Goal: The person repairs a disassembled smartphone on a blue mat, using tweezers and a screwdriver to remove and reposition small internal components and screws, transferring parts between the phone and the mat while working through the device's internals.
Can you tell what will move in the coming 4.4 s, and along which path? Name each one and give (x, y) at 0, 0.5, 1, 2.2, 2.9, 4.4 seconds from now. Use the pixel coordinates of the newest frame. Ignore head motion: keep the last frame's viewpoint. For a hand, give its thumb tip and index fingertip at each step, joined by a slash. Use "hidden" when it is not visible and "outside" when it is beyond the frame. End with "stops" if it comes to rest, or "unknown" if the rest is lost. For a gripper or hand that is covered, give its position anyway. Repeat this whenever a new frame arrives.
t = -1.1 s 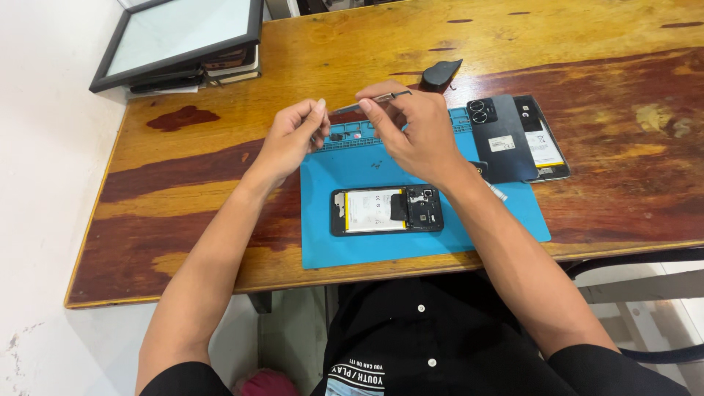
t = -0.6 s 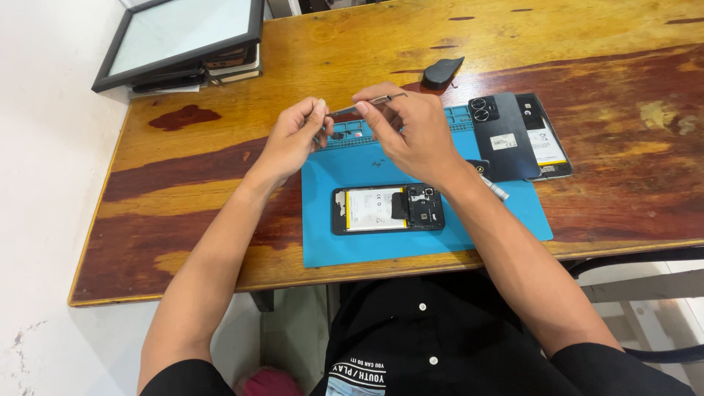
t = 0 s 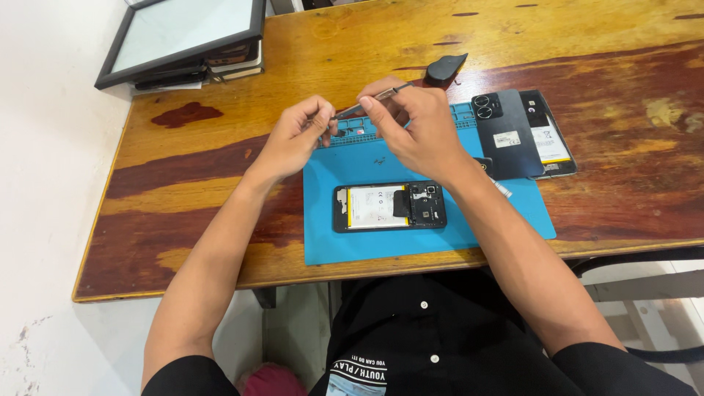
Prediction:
slim metal screwdriver: (371, 100) (378, 99) (360, 126) (362, 128) (367, 122) (374, 110)
left hand: (346, 95)/(346, 114) (352, 108)/(353, 123) (339, 191)/(347, 171) (337, 205)/(346, 194) (334, 203)/(338, 195) (353, 149)/(349, 159)
right hand: (364, 101)/(366, 106) (360, 106)/(361, 106) (346, 140)/(348, 139) (347, 141)/(350, 135) (354, 135)/(355, 130) (358, 124)/(362, 120)

